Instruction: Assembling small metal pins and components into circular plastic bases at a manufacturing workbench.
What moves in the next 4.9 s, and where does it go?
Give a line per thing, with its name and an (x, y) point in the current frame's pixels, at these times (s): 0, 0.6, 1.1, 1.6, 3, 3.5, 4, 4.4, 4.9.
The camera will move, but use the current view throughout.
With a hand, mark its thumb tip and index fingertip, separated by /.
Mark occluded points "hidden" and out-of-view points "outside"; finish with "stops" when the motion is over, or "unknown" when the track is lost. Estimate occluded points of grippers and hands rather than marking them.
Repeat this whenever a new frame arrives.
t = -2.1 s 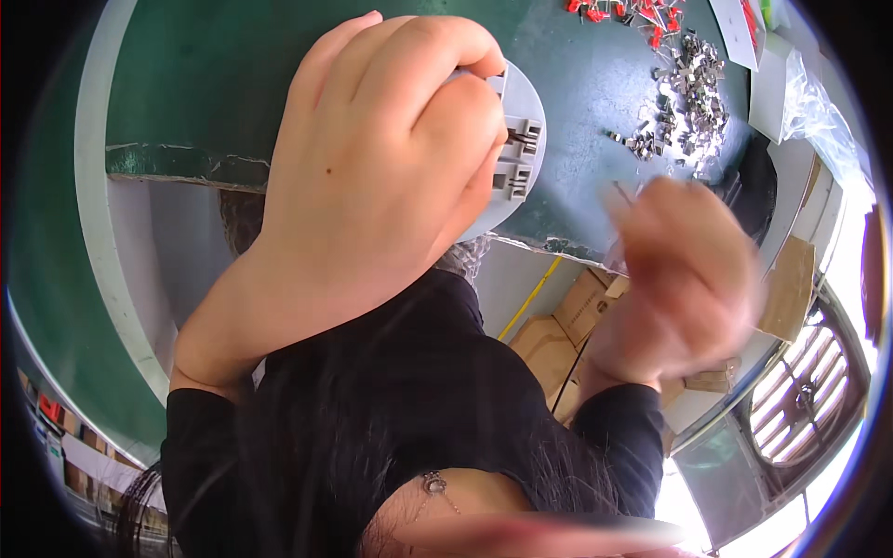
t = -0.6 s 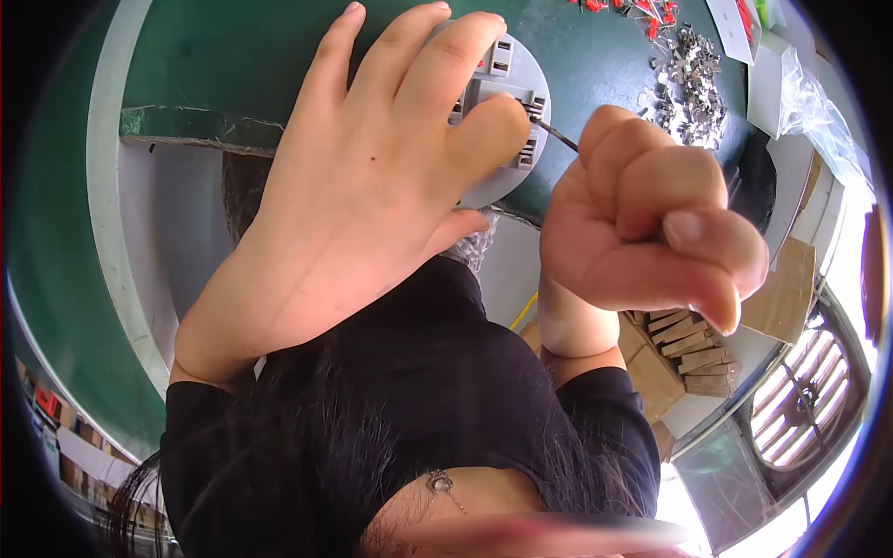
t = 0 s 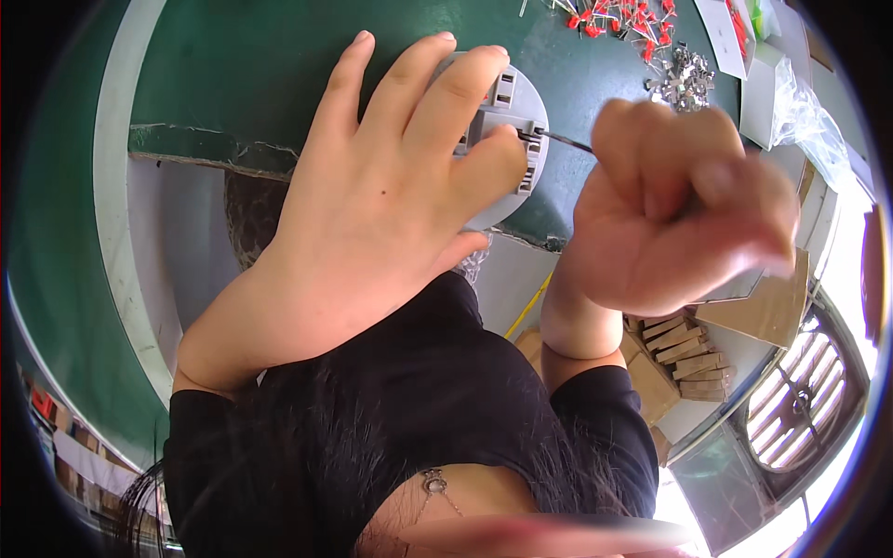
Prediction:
gray round plastic base: (472, 139) (94, 199) (104, 277) (127, 349) stops
small screwdriver: (611, 158) (734, 254) (655, 206) (651, 252) (615, 241) (614, 236) (598, 226) stops
small metal clip: hidden hidden hidden hidden (569, 178) (561, 178) (551, 161) (556, 158) (558, 157)
small component with wire leads: hidden hidden hidden hidden (523, 137) (533, 141) (533, 144) (538, 145) (543, 147)
left hand: (438, 231)/(519, 137) (155, 230)/(55, 163) unknown
right hand: (791, 358)/(773, 244) (749, 226)/(741, 195) (626, 163)/(637, 142) (624, 198)/(638, 179) (558, 188)/(589, 174) (550, 186)/(585, 178) (555, 184)/(571, 156) (572, 172)/(574, 157) (578, 183)/(572, 150)

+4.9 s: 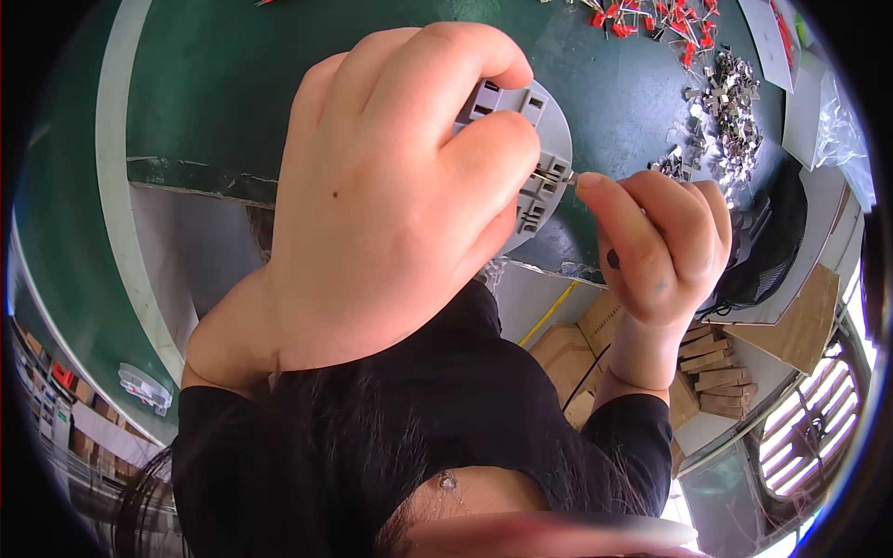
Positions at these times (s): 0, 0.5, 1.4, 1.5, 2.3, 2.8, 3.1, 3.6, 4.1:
gray round plastic base: (494, 165) (493, 166) (482, 178) (483, 179) (497, 182) stops
small screwdriver: (615, 258) (609, 258) (689, 256) (689, 257) (618, 268) (604, 262) stops
small metal clip: hidden hidden (666, 174) (666, 176) (569, 199) stops
small component with wire leads: (544, 174) (546, 175) (514, 171) (516, 173) (532, 179) stops
left hand: (467, 158)/(493, 153) (466, 161)/(491, 154) (435, 154)/(457, 162) (437, 156)/(462, 164) (467, 168)/(483, 168) (468, 177)/(489, 175) (469, 179)/(486, 181) (463, 175)/(479, 176) (459, 168)/(475, 176)
right hand: (594, 205)/(582, 176) (592, 207)/(578, 175) (656, 178)/(658, 154) (653, 179)/(655, 154) (556, 208)/(581, 197) (547, 207)/(576, 211) (550, 207)/(579, 211) (557, 204)/(583, 210) (553, 202)/(577, 207)

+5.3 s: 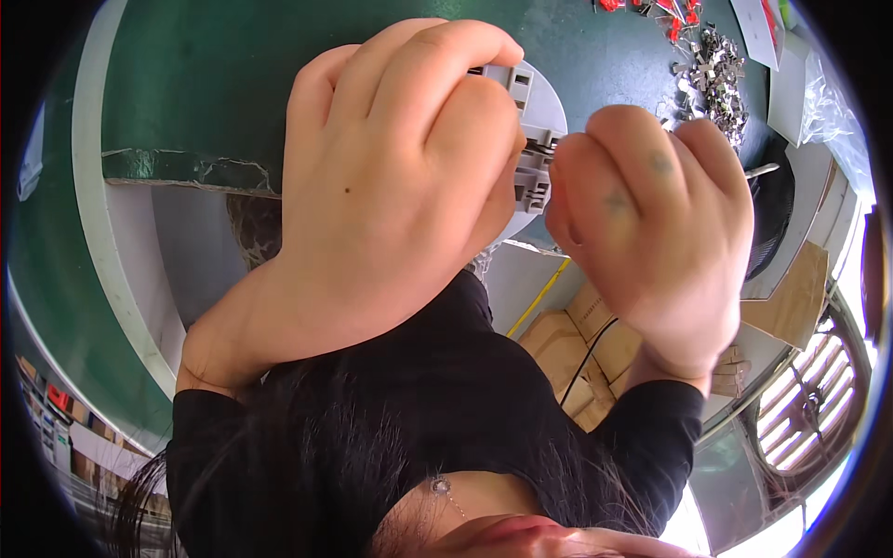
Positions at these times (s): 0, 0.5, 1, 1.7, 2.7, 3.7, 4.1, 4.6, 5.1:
gray round plastic base: (494, 153) (491, 156) (491, 159) (491, 162) (495, 148) (43, 287) (48, 153) stops
small screwdriver: (656, 209) (597, 242) (665, 247) (626, 236) (649, 192) (730, 275) (723, 236) (652, 170) (639, 178)
right hand: (587, 163)/(577, 153) (573, 181)/(576, 169) (568, 212)/(556, 188) (744, 471)/(692, 337) (814, 449)/(731, 294) (783, 430)/(757, 377) (771, 327)/(746, 274) (643, 136)/(651, 117) (613, 144)/(626, 123)

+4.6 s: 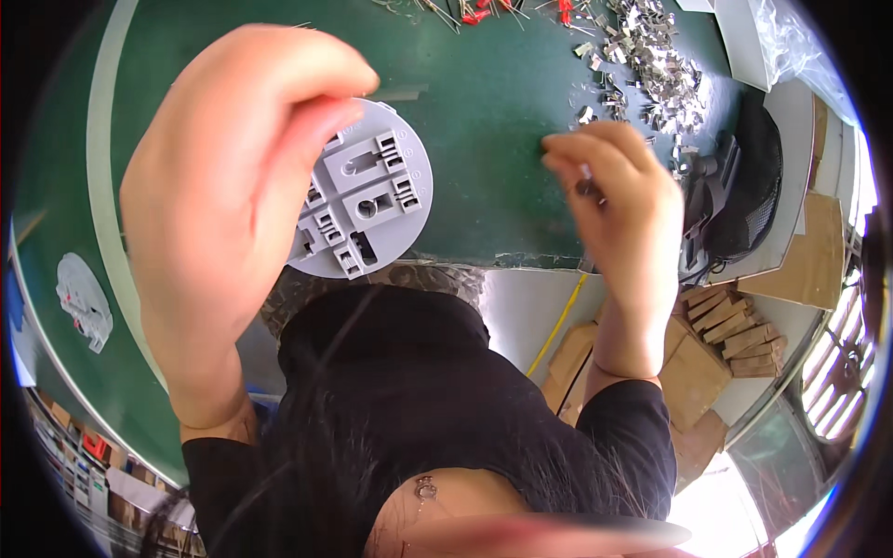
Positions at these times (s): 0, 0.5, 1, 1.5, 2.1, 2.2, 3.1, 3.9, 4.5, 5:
gray round plastic base: (349, 188) (349, 188) (369, 144) (353, 178) (373, 176) (375, 174) (380, 194) (356, 216) stops
small screwdriver: (589, 188) (569, 206) (546, 217) (552, 247) (570, 246) (557, 232) (492, 230) (461, 271) (468, 271) (450, 282)
small metal clip: hidden (499, 179) (499, 179) (499, 179) (519, 191) (505, 187) (480, 168) (473, 173) (484, 172) (476, 182)
small metal clip: hidden (506, 161) (521, 171) stops
small component with wire leads: hidden (324, 158) (378, 128) (352, 154) (380, 148) (380, 145) (374, 169) (327, 213) hidden hidden
left hand: (309, 109)/(343, 78) (300, 170)/(285, 135) (327, 137)/(327, 123) (310, 168)/(302, 156) (339, 163)/(342, 148) (337, 158)/(338, 146) (305, 185)/(312, 175) (280, 233)/(284, 225) (277, 228)/(277, 225) (275, 224)/(274, 227)
right hand: (572, 152)/(571, 131) (537, 176)/(535, 153) (519, 181)/(511, 169) (495, 209)/(493, 185) (478, 189)/(484, 161) (472, 180)/(476, 151) (456, 164)/(430, 145) (426, 202)/(387, 187) (440, 208)/(387, 188) (420, 208)/(375, 204)

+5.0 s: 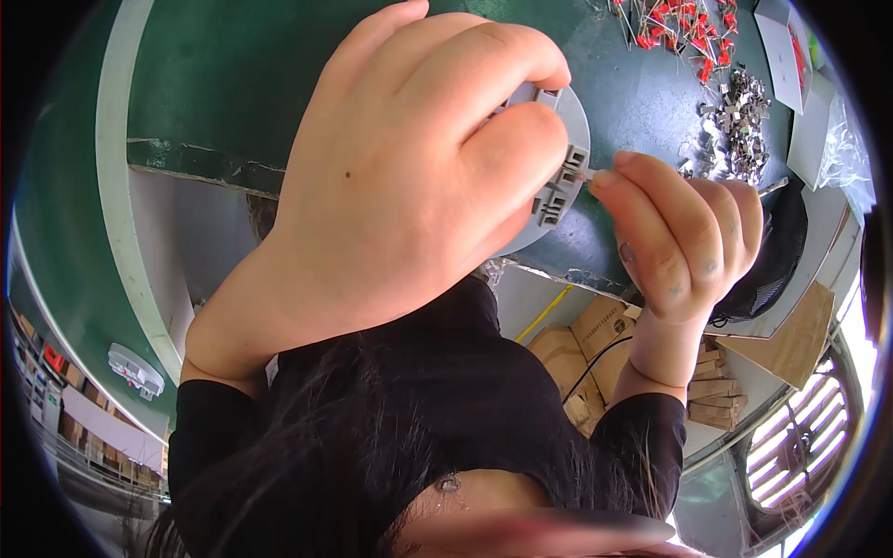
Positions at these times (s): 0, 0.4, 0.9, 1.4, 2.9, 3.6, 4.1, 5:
gray round plastic base: (512, 167) (518, 167) (545, 150) (521, 155) (524, 152) (532, 151) (518, 157) (534, 161)
small screwdriver: (629, 254) (619, 244) (724, 295) (649, 233) (657, 247) (725, 250) (680, 168) (645, 266)
small metal clip: (612, 178) (612, 178) (612, 178) (575, 169) (592, 159) (658, 200) (632, 196) (593, 191)
small component with wire leads: hidden hidden (580, 146) (552, 146) (553, 146) (569, 145) (565, 151) (572, 157)
left hand: (473, 138)/(505, 142) (477, 144)/(508, 143) (525, 128)/(554, 137) (486, 126)/(519, 129) (478, 137)/(512, 130) (493, 126)/(532, 124) (497, 138)/(526, 132) (513, 139)/(536, 133)
right hand: (607, 186)/(602, 171) (620, 178)/(606, 158) (664, 221)/(668, 182) (610, 196)/(627, 190) (610, 168)/(617, 151) (648, 197)/(678, 182) (775, 69)/(746, 92) (597, 198)/(627, 198)

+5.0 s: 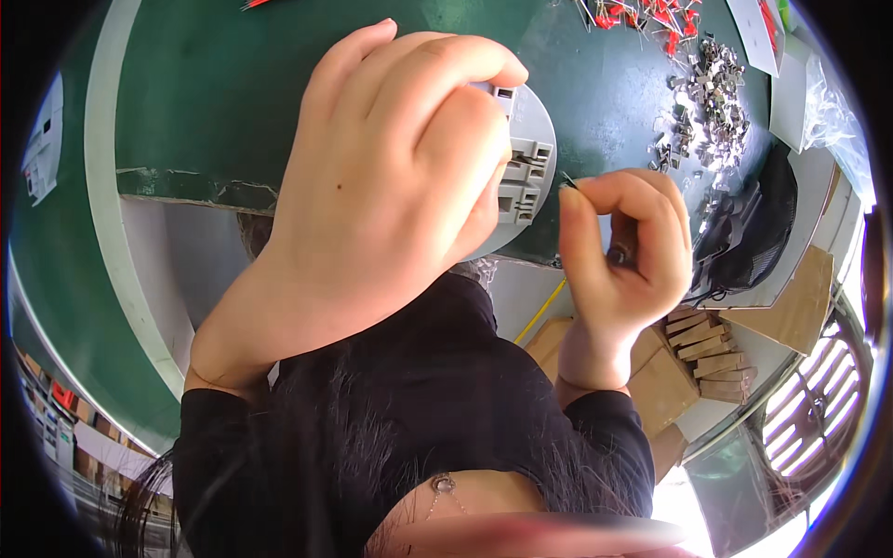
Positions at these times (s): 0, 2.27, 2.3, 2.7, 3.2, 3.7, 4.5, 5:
gray round plastic base: (483, 170) (456, 214) (455, 214) (444, 203) (391, 205) (60, 264) hidden hidden
small screwdriver: (618, 252) (611, 255) (608, 256) (600, 234) (553, 178) (669, 275) (621, 256) (565, 263)
small component with wire leads: (520, 159) (520, 177) (522, 177) hidden hidden hidden hidden hidden
small metal clip: (534, 187) (534, 187) (534, 187) (534, 187) (534, 187) (534, 187) (596, 173) (531, 159)
left hand: (462, 150)/(477, 144) (454, 194)/(472, 164) (457, 201)/(476, 169) (446, 256)/(498, 182) (395, 257)/(452, 162) unknown
right hand: (561, 191)/(588, 188) (764, 469)/(681, 393) (761, 474)/(679, 393) (783, 448)/(690, 364) (828, 403)/(708, 328) (784, 447)/(714, 397) (591, 187)/(602, 176) (547, 190)/(555, 176)

